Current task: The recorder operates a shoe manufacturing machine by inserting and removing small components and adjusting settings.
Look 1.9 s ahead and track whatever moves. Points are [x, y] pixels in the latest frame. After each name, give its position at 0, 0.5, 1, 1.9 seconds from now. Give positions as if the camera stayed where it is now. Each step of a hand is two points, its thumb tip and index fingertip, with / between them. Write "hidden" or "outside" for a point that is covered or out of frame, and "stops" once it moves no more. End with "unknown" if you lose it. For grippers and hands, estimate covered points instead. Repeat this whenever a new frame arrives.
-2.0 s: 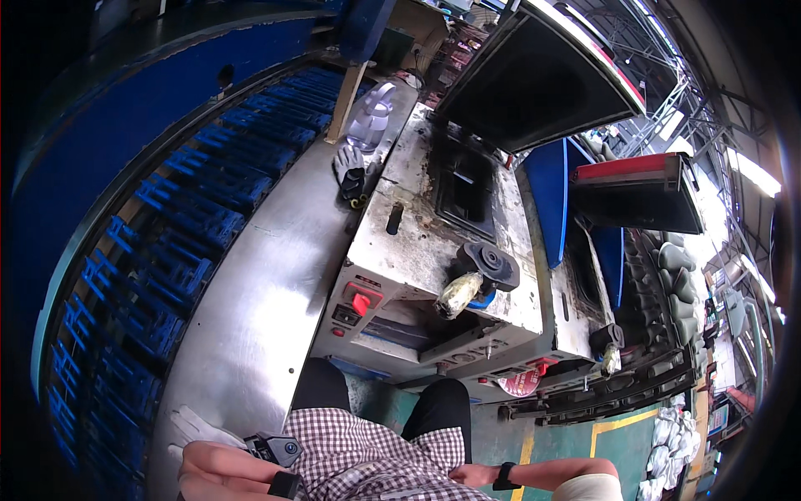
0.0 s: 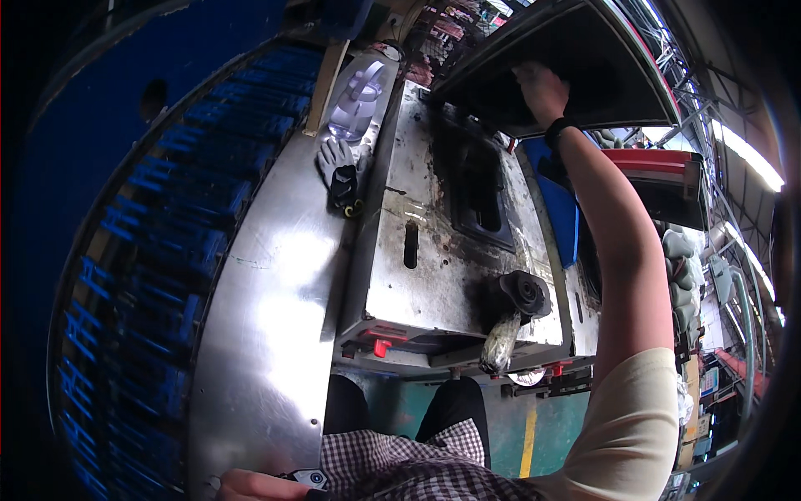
right hand: [517, 70]/[519, 69] [546, 124]/[540, 125] [607, 326]/[583, 332] [462, 447]/[464, 431]

